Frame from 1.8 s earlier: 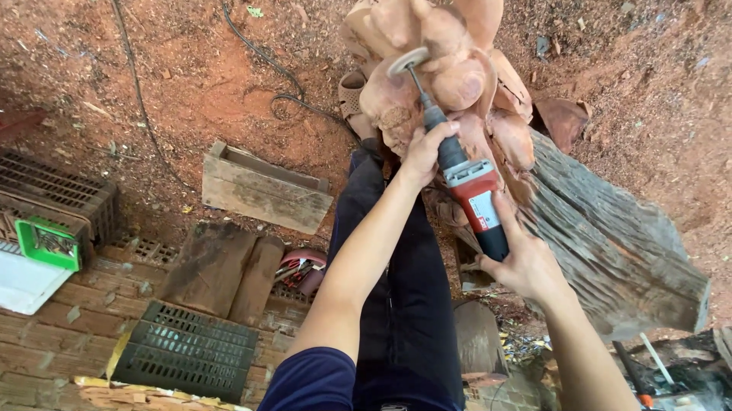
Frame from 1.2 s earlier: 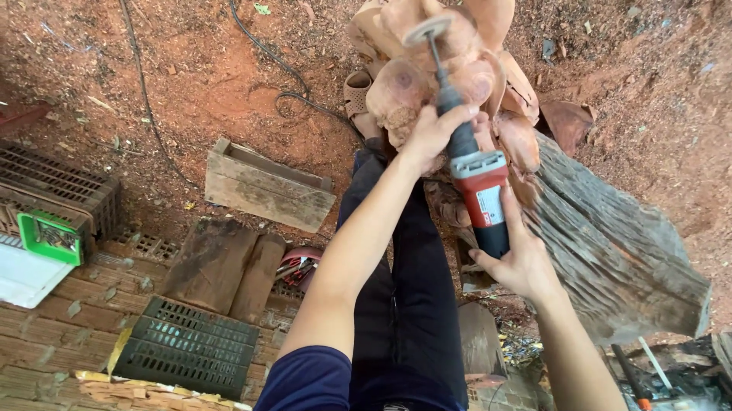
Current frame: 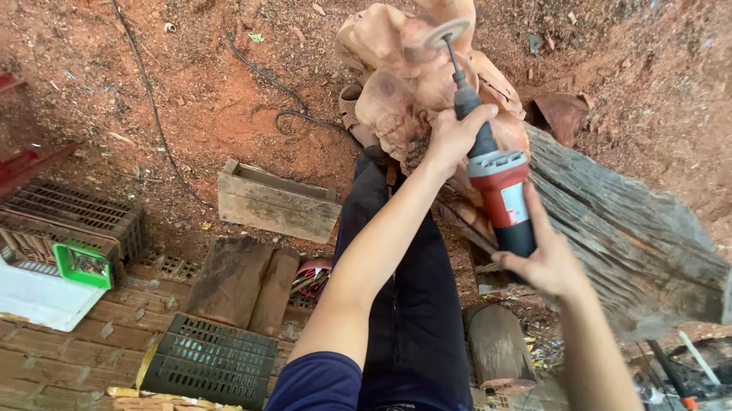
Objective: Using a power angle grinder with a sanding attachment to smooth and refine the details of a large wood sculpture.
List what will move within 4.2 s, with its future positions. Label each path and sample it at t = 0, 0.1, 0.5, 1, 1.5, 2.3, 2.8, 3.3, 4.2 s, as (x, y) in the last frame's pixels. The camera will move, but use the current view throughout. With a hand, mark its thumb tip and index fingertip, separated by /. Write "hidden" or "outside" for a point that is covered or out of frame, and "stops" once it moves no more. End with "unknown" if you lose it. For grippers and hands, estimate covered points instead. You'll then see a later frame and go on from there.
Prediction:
red and black power grinder with sanding disc: (498, 167) (507, 162) (525, 159) (522, 159) (518, 166) (516, 190) (444, 271) (431, 280) (366, 298)
left hand: (497, 111)/(486, 124) (500, 105)/(499, 114) (513, 107)/(506, 112) (503, 110)/(497, 120) (513, 112)/(500, 122) (509, 135)/(499, 141) (425, 228)/(422, 231) (406, 250)/(390, 232) (345, 254)/(365, 260)
right hand: (496, 256)/(529, 182) (515, 254)/(539, 178) (545, 253)/(559, 170) (548, 251)/(555, 170) (527, 256)/(550, 180) (522, 275)/(544, 203) (485, 346)/(473, 288) (430, 313)/(431, 255) (366, 366)/(371, 316)

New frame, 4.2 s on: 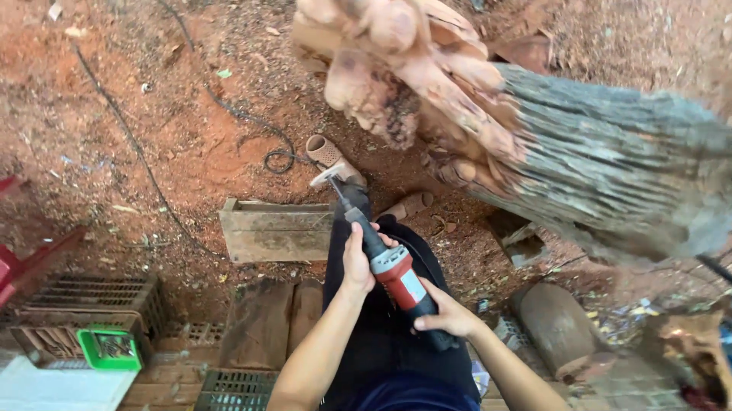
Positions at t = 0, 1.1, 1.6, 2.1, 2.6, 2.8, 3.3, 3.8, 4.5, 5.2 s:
red and black power grinder with sanding disc: (390, 261) (511, 231) (511, 190) (491, 212) (478, 208) (469, 196) (470, 163) (471, 148) (456, 98) (435, 81)
left hand: (356, 224)/(378, 226) (536, 187)/(518, 195) (530, 148)/(509, 146) (494, 169)/(475, 161) (490, 170)/(467, 162) (472, 157)/(459, 152) (467, 122)/(457, 132) (460, 109)/(453, 118) (450, 55)/(440, 68) (430, 31)/(411, 27)
right hand: (411, 331)/(401, 281) (492, 275)/(533, 232) (497, 225)/(538, 189) (488, 251)/(515, 208) (472, 244)/(505, 208) (469, 235)/(496, 192) (481, 203)/(493, 157) (489, 184)/(496, 136) (462, 139)/(485, 87) (441, 125)/(468, 69)

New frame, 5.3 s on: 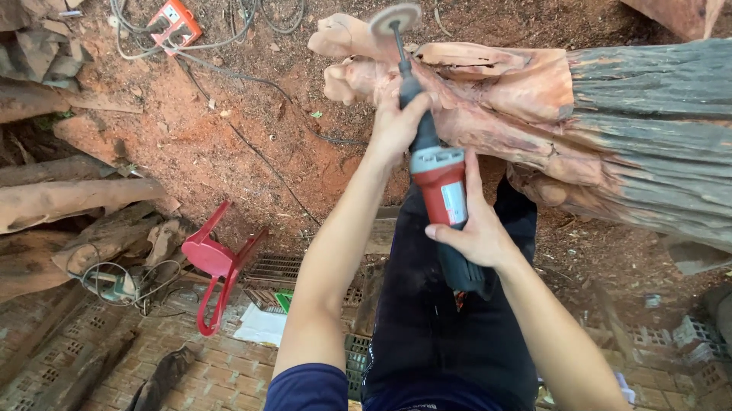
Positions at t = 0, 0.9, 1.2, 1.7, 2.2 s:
red and black power grinder with sanding disc: (437, 162) (394, 145) (415, 167) (434, 191) (473, 197)
left hand: (433, 92)/(422, 89) (376, 72)/(374, 83) (407, 96)/(404, 106) (445, 131)/(440, 143) (489, 134)/(485, 139)
right hand: (420, 229)/(469, 143) (387, 220)/(424, 127) (404, 234)/(446, 151) (409, 254)/(464, 179) (444, 256)/(505, 191)

